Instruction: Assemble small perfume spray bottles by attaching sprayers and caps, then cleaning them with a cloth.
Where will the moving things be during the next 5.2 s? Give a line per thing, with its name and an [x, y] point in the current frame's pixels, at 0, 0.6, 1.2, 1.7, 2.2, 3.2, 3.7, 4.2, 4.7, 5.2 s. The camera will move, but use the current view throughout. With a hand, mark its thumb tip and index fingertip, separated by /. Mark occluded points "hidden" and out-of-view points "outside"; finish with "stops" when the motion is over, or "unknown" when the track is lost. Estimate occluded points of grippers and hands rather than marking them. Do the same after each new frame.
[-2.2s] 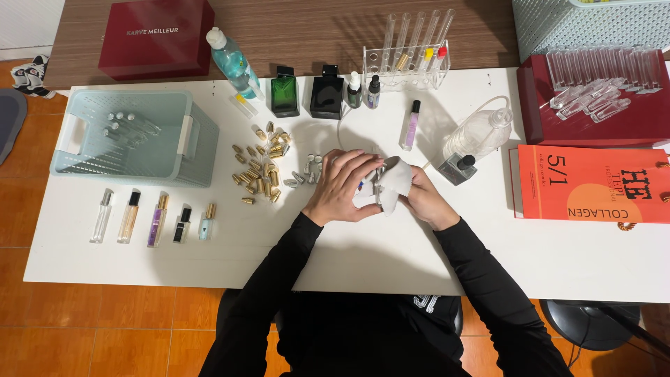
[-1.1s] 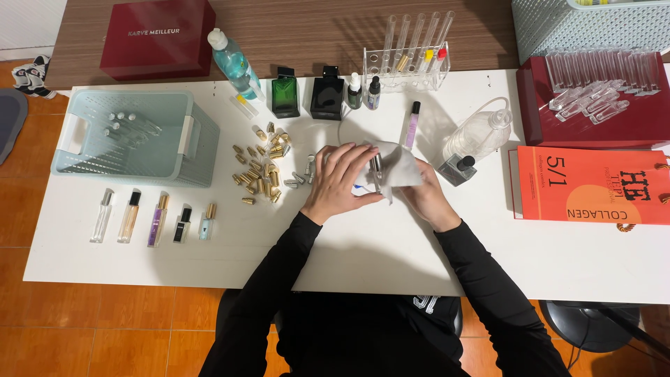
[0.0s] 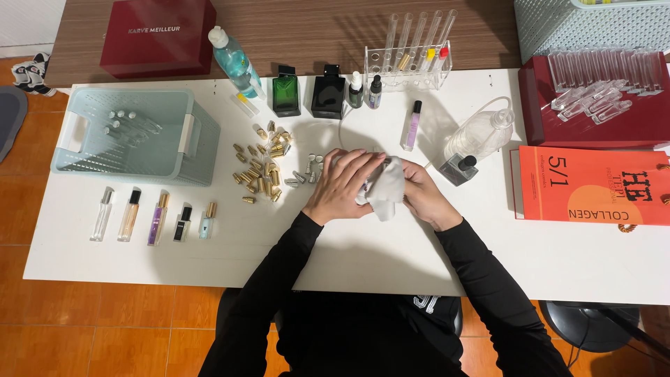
right hand: [389, 178]/[377, 168] [389, 176]/[379, 170] [389, 177]/[378, 172] [393, 183]/[382, 177] [394, 184]/[385, 182] [396, 180]/[386, 183] [391, 184]/[383, 181] [398, 178]/[388, 166] [396, 174]/[385, 163] [395, 176]/[386, 177]

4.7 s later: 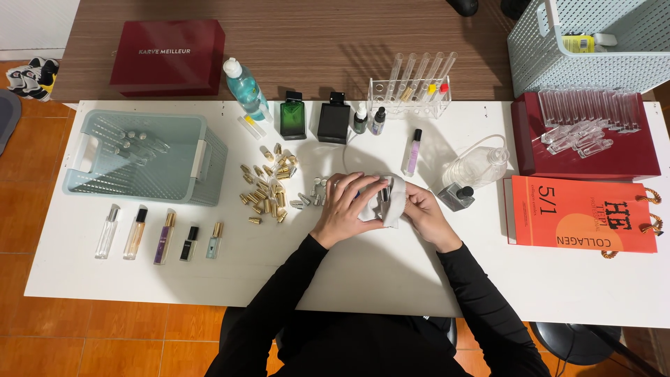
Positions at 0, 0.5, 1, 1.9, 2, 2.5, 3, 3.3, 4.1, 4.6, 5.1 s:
white cleaning cloth: [394, 202] [389, 207] [388, 211] stops
right hand: [397, 200]/[386, 188] [396, 202]/[387, 201] [395, 201]/[387, 196] [396, 201]/[387, 199] [394, 205]/[386, 203] [396, 204]/[388, 200] [397, 204]/[388, 200] [398, 199]/[389, 203] [396, 203]/[383, 198] stops

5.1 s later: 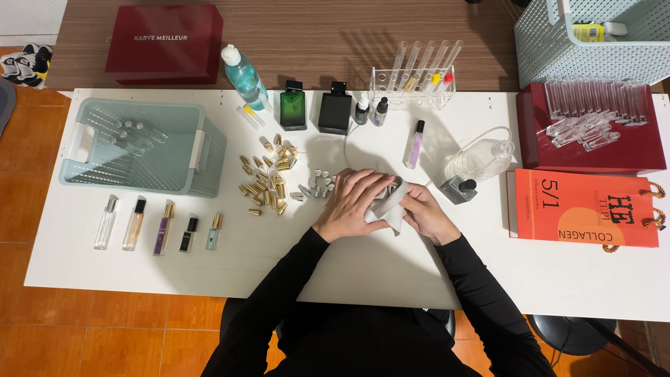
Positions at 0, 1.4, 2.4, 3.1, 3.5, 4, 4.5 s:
white cleaning cloth: [389, 206] [385, 211] [387, 200] [403, 208] [416, 211] [406, 208] [413, 226]
small clear glass spray bottle: [384, 192] hidden [383, 182] [394, 197] [395, 221] [361, 227] [50, 139]
left hand: [389, 225]/[390, 179] [386, 224]/[395, 185] [388, 206]/[383, 166] [390, 205]/[394, 183] [409, 231]/[406, 214] [365, 232]/[364, 220] [66, 135]/[53, 141]
right hand: [399, 195]/[388, 190] [393, 199]/[382, 194] [391, 204]/[386, 198] [408, 205]/[396, 192] [426, 203]/[412, 208] [420, 195]/[408, 199] [432, 204]/[419, 214]

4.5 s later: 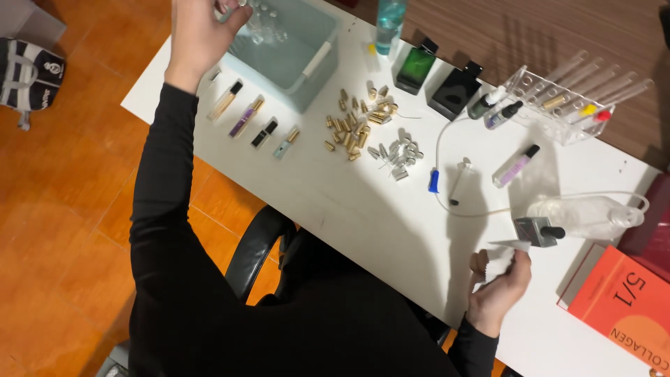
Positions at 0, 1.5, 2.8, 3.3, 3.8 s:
white cleaning cloth: [500, 259] [652, 316] [663, 313] stops
clear plastic syringe: [460, 181] [460, 181] [500, 218] [481, 220] [487, 221]
thin clear tube with blue connector: [433, 181] [433, 181] [448, 223] [450, 237] [449, 237]
left hand: [243, 11]/[232, 11] [460, 158]/[449, 154] [470, 176]/[479, 171] [472, 191]/[488, 187] [472, 192]/[481, 189]
right hand: [522, 249]/[501, 250] [636, 319]/outside [501, 217]/[512, 213] [475, 220]/[484, 204] [481, 218]/[491, 205]

